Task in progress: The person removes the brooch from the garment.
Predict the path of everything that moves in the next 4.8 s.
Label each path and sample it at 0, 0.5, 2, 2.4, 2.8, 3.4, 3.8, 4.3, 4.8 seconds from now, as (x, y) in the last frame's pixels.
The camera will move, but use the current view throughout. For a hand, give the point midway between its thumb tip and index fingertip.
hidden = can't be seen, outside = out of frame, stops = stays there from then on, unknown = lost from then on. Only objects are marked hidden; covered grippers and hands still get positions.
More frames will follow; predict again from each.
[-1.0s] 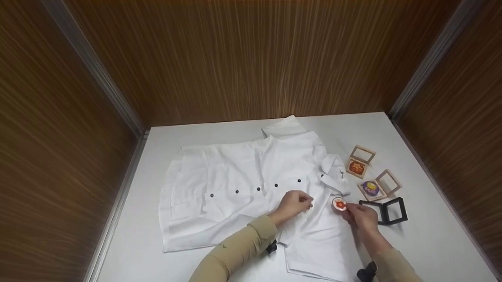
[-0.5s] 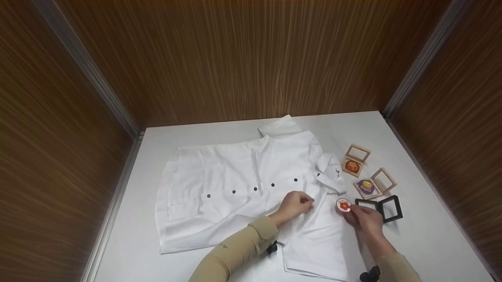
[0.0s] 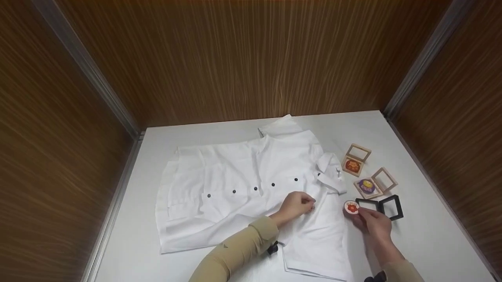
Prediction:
round white brooch with red flower: (351, 208) (360, 212) (368, 213) (368, 212) (369, 211) (369, 210) (368, 210) hidden hidden
left hand: (318, 201) (322, 204) (320, 206) (321, 206) (321, 206) (318, 204) (313, 202) (306, 198) unknown
right hand: (363, 207) (371, 212) (379, 217) (379, 216) (381, 215) (384, 215) (379, 211) (364, 204) unknown

